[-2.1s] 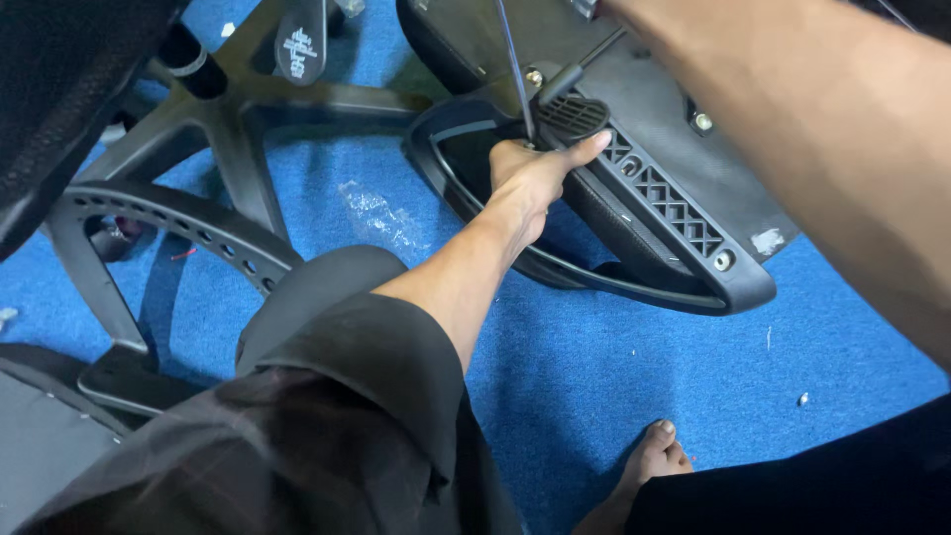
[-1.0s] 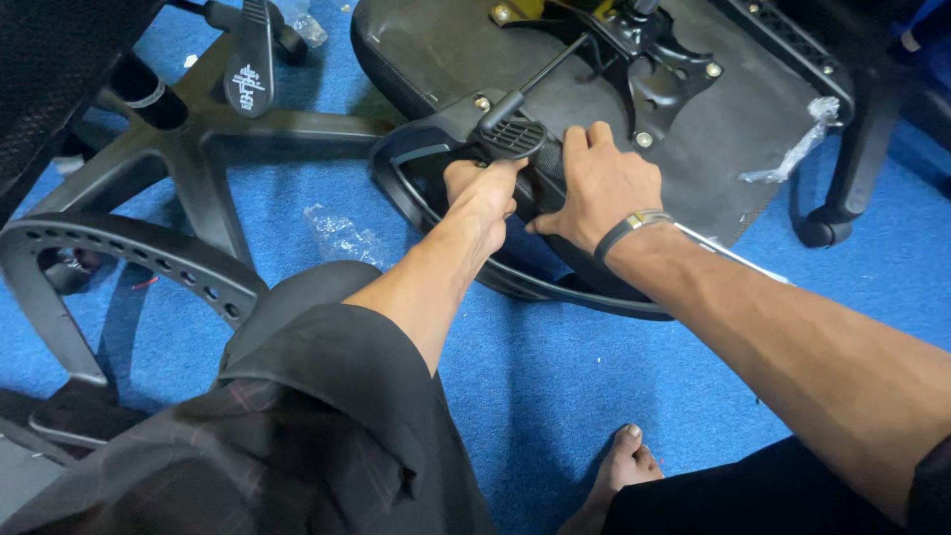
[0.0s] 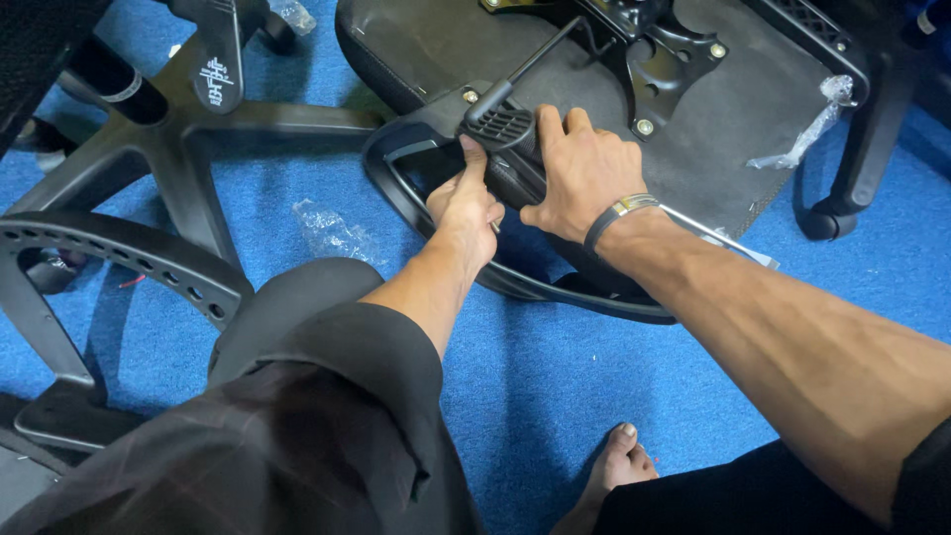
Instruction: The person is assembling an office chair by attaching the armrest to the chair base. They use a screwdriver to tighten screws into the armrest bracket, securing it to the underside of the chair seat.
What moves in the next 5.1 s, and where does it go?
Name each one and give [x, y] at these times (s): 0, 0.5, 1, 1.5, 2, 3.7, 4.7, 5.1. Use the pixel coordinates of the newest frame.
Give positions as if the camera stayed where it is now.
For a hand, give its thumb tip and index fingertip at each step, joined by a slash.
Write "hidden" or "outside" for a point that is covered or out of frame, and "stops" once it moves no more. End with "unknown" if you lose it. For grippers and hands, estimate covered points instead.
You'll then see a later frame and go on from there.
black-handled screwdriver: [666, 211] [671, 210] [679, 209] [620, 170] [566, 135] outside outside outside
handful of metal screws: [495, 226] [489, 213] [485, 202] [495, 198] [492, 200] [486, 207] hidden hidden
left hand: [471, 134]/[478, 182] [484, 173]/[475, 172] [514, 158]/[492, 160] [512, 143]/[512, 142] [513, 134]/[509, 142] [512, 141]/[498, 149] stops
right hand: [529, 217]/[552, 127] [526, 217]/[550, 126] [529, 212]/[554, 121] [537, 211]/[567, 119] [526, 165]/[556, 121] outside outside outside

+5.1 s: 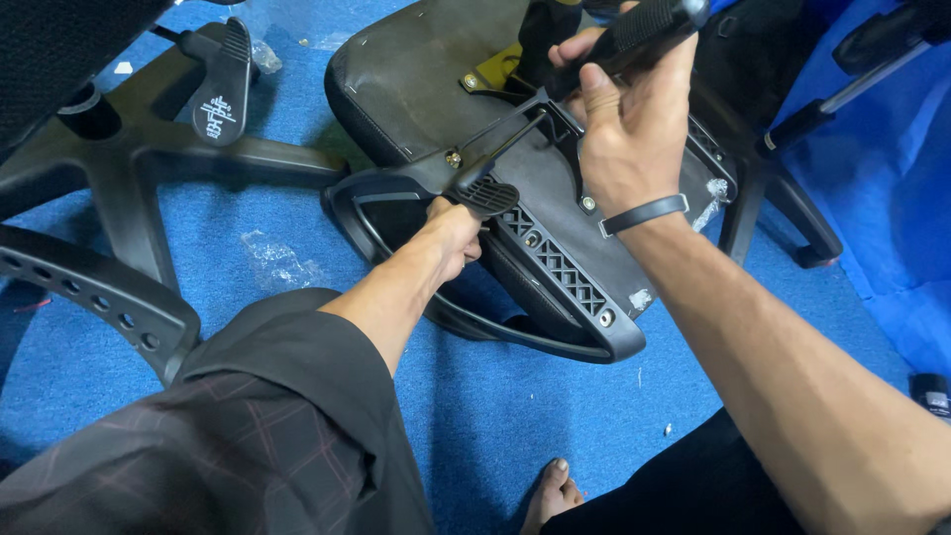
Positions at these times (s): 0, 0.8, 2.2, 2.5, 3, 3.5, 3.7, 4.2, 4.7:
black-handled screwdriver: [580, 71] [554, 72] [540, 66] [542, 53] [545, 26] [531, 32] [532, 30] [532, 30] [534, 45]
right hand: [585, 69]/[627, 21] [575, 55]/outside [539, 30]/outside [576, 1]/outside outside outside outside outside outside

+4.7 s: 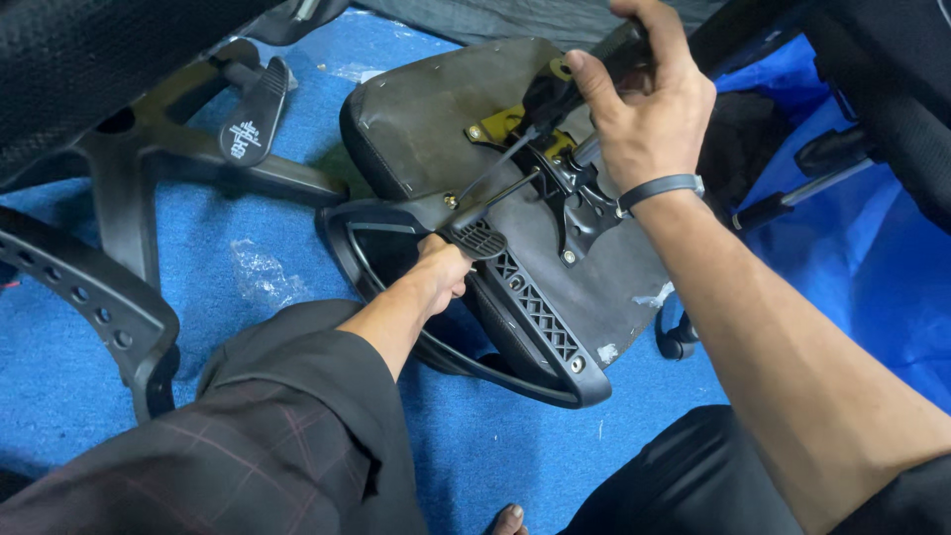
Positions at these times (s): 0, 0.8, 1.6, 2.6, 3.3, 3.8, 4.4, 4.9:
black-handled screwdriver: [547, 116] [557, 127] [564, 138] [572, 149] [565, 138] [571, 137] [572, 142] [608, 135]
right hand: [580, 66]/[621, 16] [588, 88]/[635, 29] [577, 104]/[633, 60] [584, 101]/[675, 108] [606, 111]/[654, 52] [604, 117]/[655, 62] [605, 113]/[661, 58] [693, 91]/[725, 63]

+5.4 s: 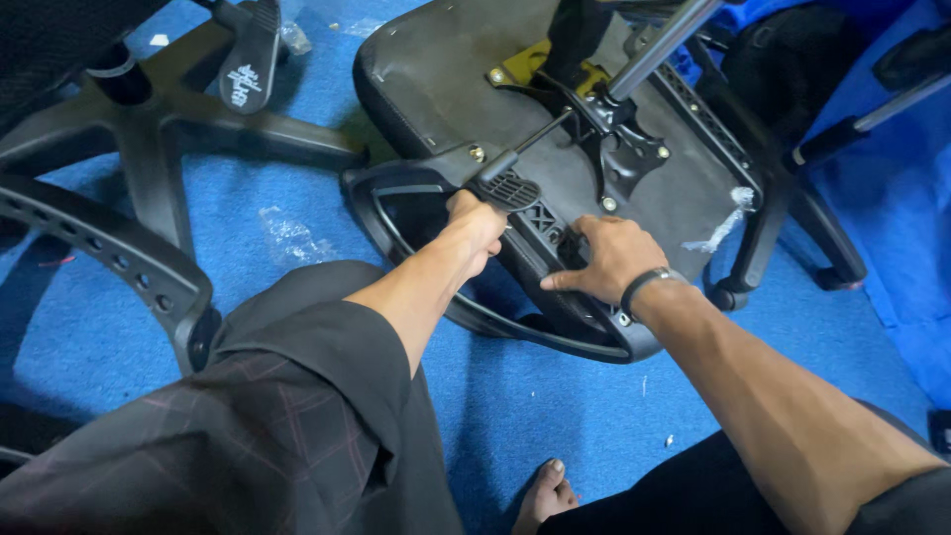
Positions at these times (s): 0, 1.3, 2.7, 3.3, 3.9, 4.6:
black-handled screwdriver: [572, 245] [615, 80] [569, 52] [573, 48] stops
right hand: [542, 280]/[578, 232] outside [595, 21]/outside [603, 13]/outside [581, 0]/outside outside

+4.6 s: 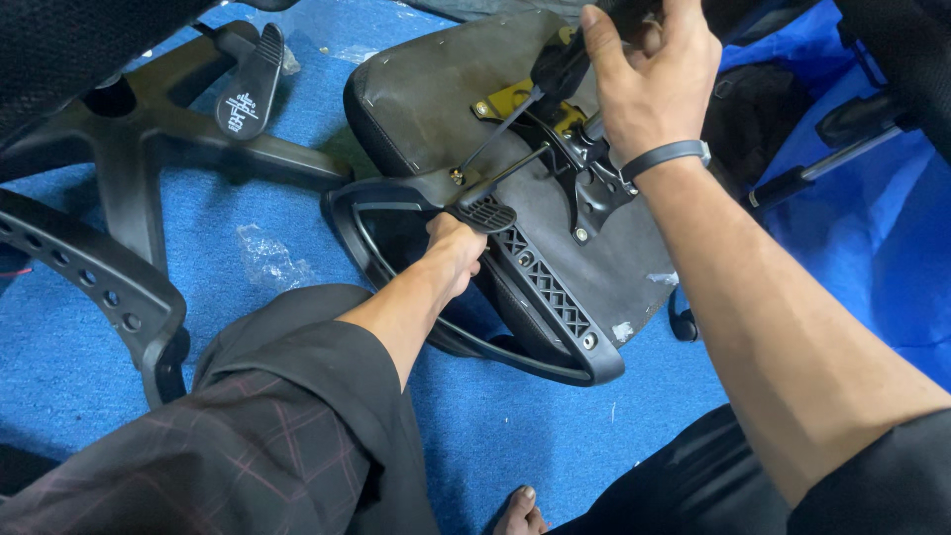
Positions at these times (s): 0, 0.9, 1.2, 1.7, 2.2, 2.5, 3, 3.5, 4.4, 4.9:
right hand: [590, 14]/outside [601, 12]/[614, 7] [599, 15]/[630, 34] [580, 2]/outside [589, 19]/[638, 2] [616, 21]/[642, 25] [610, 4]/[614, 11] [590, 1]/[621, 18] outside/[603, 11] [583, 8]/[617, 0]

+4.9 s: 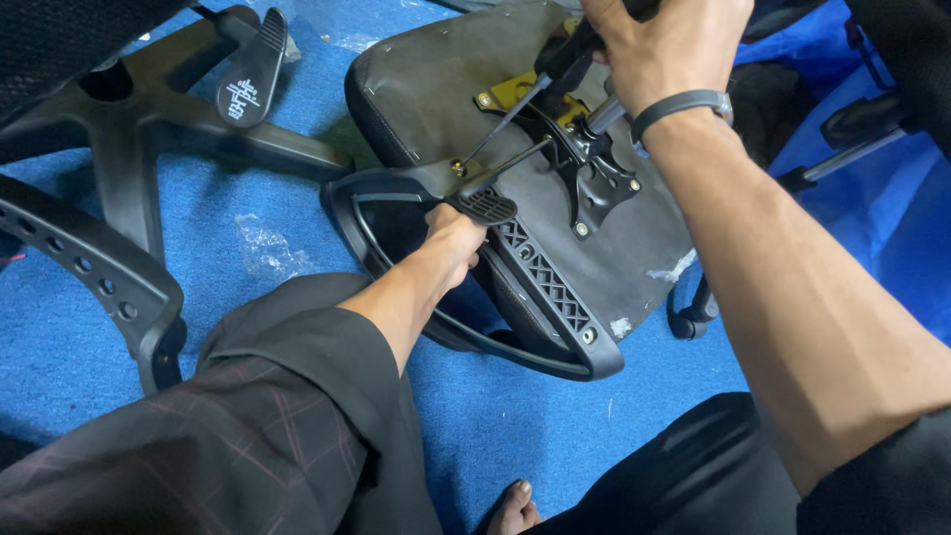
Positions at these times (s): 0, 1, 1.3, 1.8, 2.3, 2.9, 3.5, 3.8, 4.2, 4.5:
black-handled screwdriver: [562, 62] [561, 65] [561, 66] [573, 83] [677, 111] [512, 129] [545, 138] [546, 145] [463, 137] [463, 136]

